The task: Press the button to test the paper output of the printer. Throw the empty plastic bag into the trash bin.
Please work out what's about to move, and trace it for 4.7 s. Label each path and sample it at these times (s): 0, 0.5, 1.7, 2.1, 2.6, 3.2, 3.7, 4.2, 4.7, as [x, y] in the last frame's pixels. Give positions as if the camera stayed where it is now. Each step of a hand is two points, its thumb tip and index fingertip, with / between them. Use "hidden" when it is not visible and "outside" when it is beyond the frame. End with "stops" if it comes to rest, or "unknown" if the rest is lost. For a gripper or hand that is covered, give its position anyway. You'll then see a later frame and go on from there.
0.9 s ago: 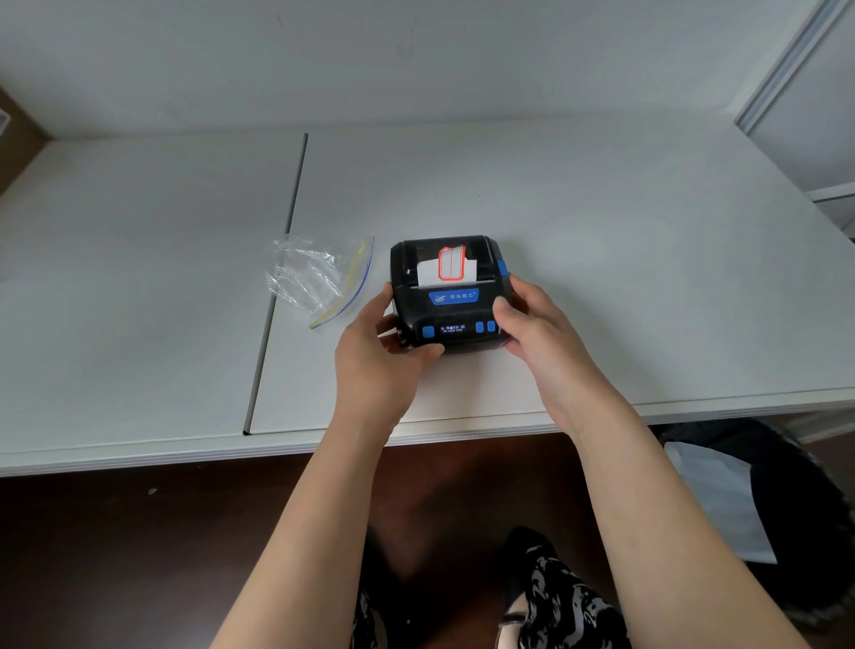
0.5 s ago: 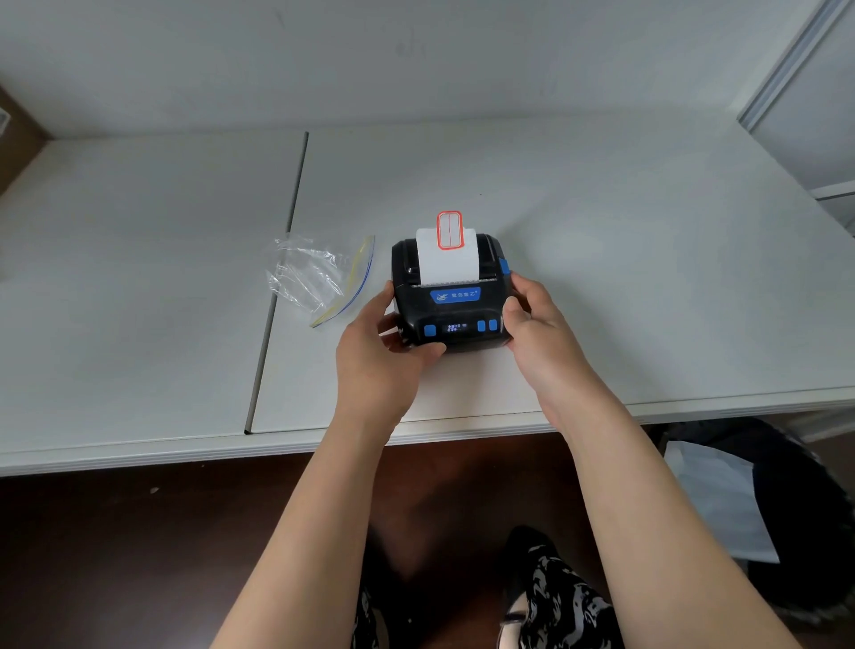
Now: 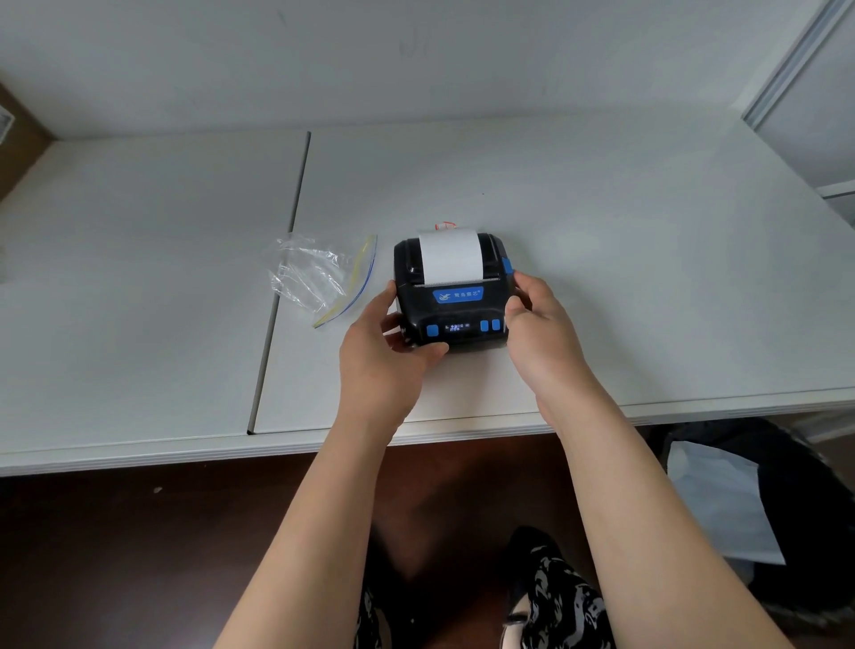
clear plastic zip bag: [321, 277] [321, 277] [332, 275] [331, 275] [332, 275] [274, 272] [386, 242] [828, 405] outside
left hand: [445, 344]/[397, 274] [344, 357]/[357, 312] [387, 350]/[371, 326] [387, 350]/[371, 325] [388, 351]/[370, 325] [377, 336]/[332, 300] [449, 365]/[438, 286] [770, 572]/[836, 488] outside
right hand: [519, 301]/[508, 269] [524, 292]/[518, 261] [524, 290]/[516, 265] [523, 288]/[517, 264] [524, 289]/[516, 266] [519, 282]/[524, 260] [548, 285]/[563, 234] outside outside

